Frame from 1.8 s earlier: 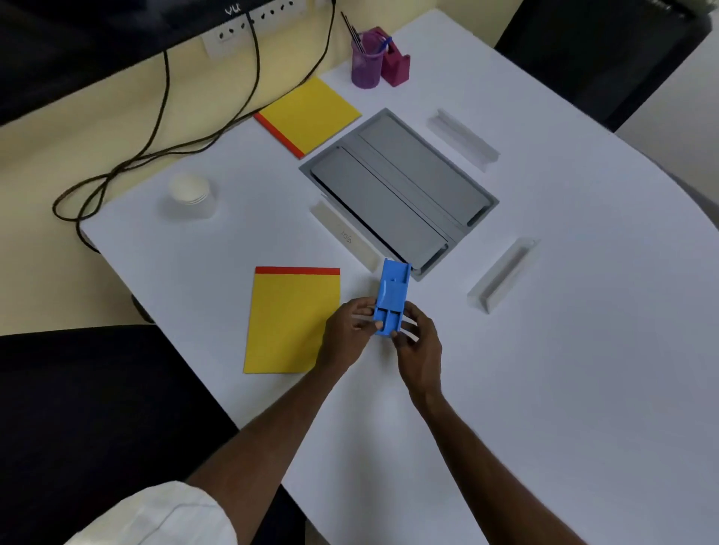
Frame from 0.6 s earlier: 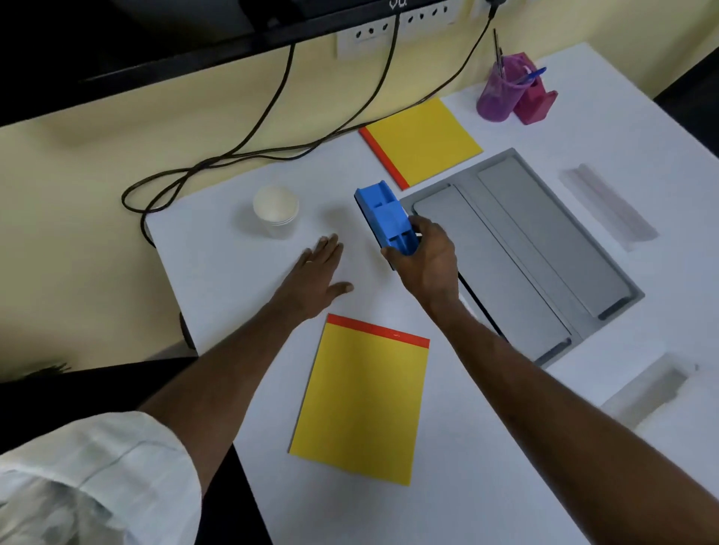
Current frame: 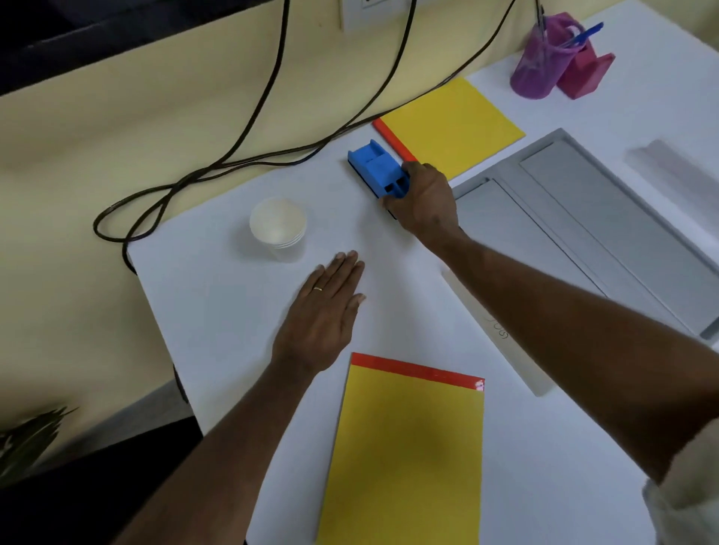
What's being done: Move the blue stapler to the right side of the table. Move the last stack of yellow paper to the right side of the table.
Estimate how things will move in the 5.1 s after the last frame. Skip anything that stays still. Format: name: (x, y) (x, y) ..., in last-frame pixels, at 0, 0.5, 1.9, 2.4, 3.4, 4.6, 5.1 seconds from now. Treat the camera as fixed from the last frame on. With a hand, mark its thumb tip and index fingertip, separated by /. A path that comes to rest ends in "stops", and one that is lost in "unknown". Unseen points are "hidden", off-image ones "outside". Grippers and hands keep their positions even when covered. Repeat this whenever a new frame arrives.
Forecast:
blue whiteboard eraser (the 'stapler'): (379, 170) (373, 155) (377, 164) stops
yellow notepad with red spine: (404, 461) (404, 461) (416, 473) (450, 534) outside (604, 225) (505, 164)
left hand: (356, 293)/(353, 262) (356, 294)/(356, 262) (372, 451)/(349, 438) (386, 496)/(391, 464) outside/(517, 491) (413, 348)/(390, 312) (405, 315)/(382, 268)
right hand: (386, 196)/(403, 170) (379, 184)/(398, 157) outside/(497, 502) outside outside (620, 280)/(650, 287) (518, 199)/(530, 190)

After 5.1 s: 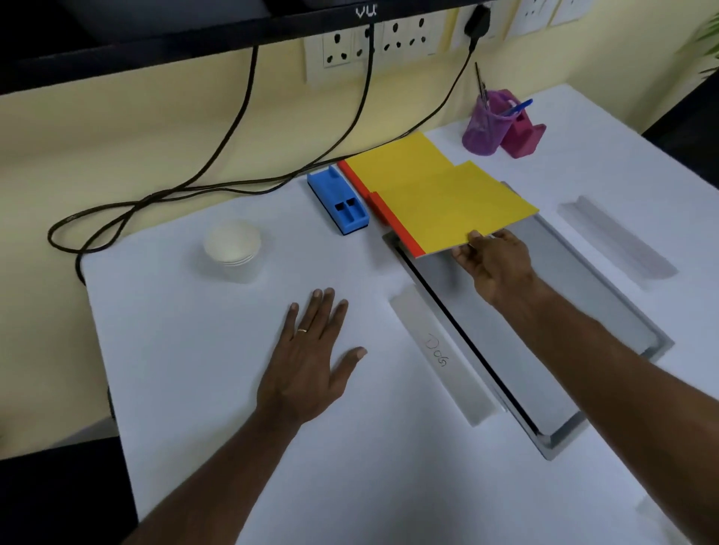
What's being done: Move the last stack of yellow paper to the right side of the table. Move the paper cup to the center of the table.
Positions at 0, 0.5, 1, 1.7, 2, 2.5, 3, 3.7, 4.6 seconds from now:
yellow notepad with red spine: (452, 209) (425, 185) (413, 179) (411, 176) (411, 174) (410, 175) stops
left hand: (355, 346)/(336, 299) (362, 358)/(354, 311) (363, 359)/(355, 312) (364, 358)/(355, 312) (364, 359)/(355, 312) (363, 358)/(354, 312) (363, 359)/(354, 315) (212, 280)/(223, 249) (194, 258)/(207, 255)
right hand: (464, 241)/(473, 233) (440, 209)/(451, 212) (428, 202)/(450, 201) (391, 209)/(413, 180) (383, 218)/(397, 197) (386, 211)/(406, 191) (406, 278)/(426, 241) (264, 304)/(277, 249) (230, 314)/(250, 258)

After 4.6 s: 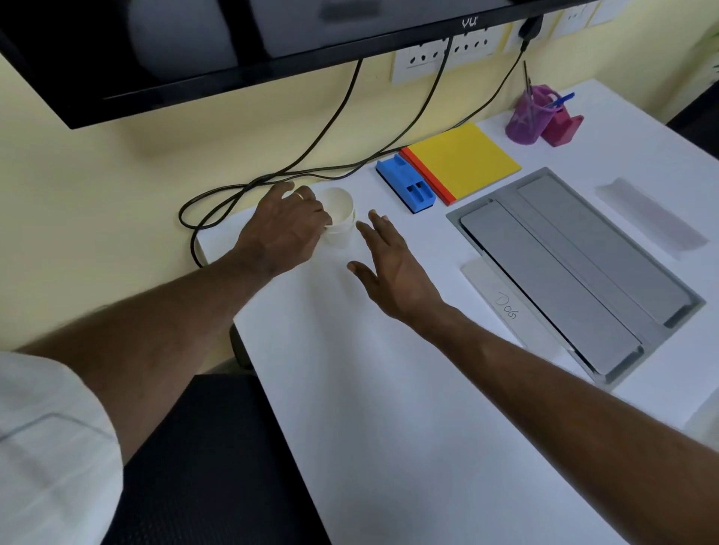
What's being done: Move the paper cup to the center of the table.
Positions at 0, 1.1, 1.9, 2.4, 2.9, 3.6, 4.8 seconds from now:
white paper cup: (335, 209) (440, 283) (413, 378) (400, 351) stops
white paper cup: hidden (343, 219) (343, 219) (343, 219) (343, 219) (343, 219) (342, 200)
left hand: (316, 219)/(319, 219) (427, 324)/(436, 305) (399, 400)/(435, 349) (382, 373)/(419, 323) (349, 351)/(381, 269) (329, 236)/(337, 205) (333, 221)/(329, 219)
right hand: (350, 263)/(360, 219) (433, 315)/(463, 279) (406, 407)/(437, 367) (391, 379)/(423, 341) (387, 388)/(431, 331) (357, 256)/(386, 214) (345, 240)/(362, 195)

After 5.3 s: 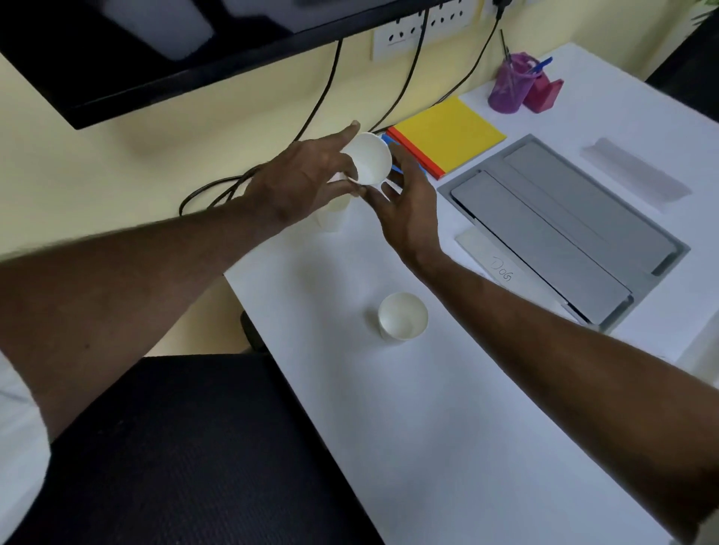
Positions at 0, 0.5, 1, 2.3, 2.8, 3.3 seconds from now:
white paper cup: (366, 160) (573, 231) outside outside stops
left hand: (357, 195)/(352, 175) (578, 267)/(596, 205) outside outside outside (602, 310)/(606, 254)
right hand: (364, 188)/(393, 152) (589, 266)/(633, 236) outside outside outside (633, 351)/(665, 319)

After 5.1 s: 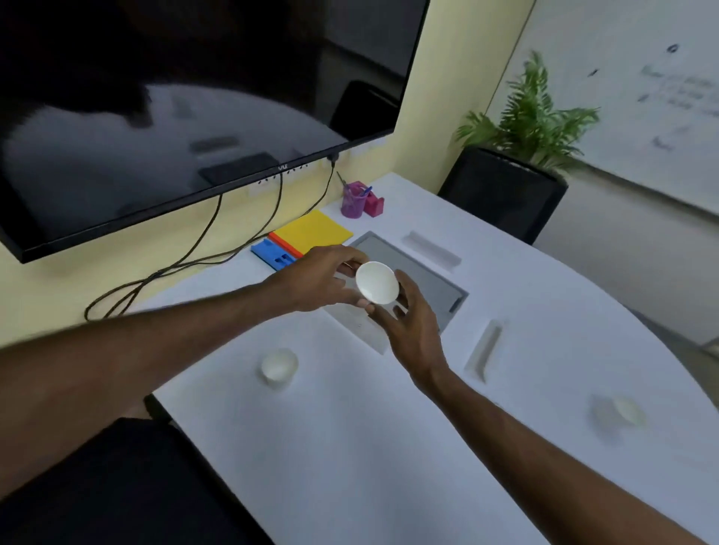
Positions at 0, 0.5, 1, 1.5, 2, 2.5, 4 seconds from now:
white paper cup: (376, 284) outside hidden hidden hidden outside outside
left hand: (366, 306)/(365, 264) outside unknown
right hand: (365, 303)/(389, 270) outside unknown

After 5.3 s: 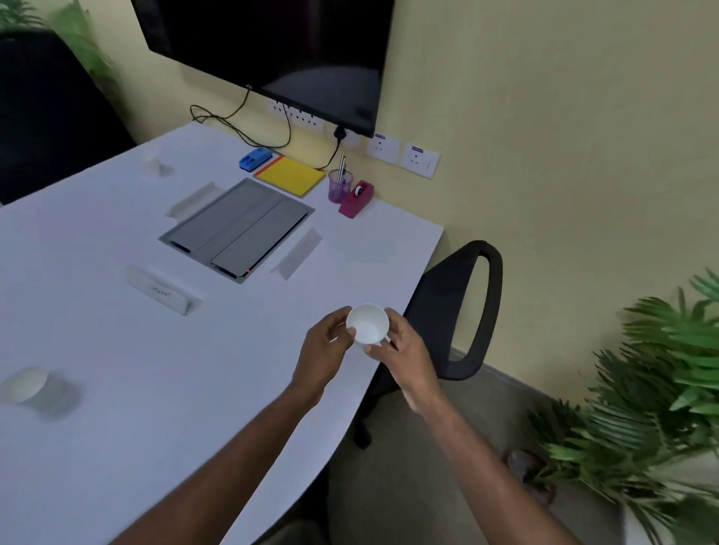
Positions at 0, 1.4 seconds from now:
white paper cup: (367, 325) (362, 264)
left hand: (355, 327)/(355, 308) (361, 267)/(341, 265)
right hand: (363, 347)/(375, 312) (369, 261)/(368, 254)

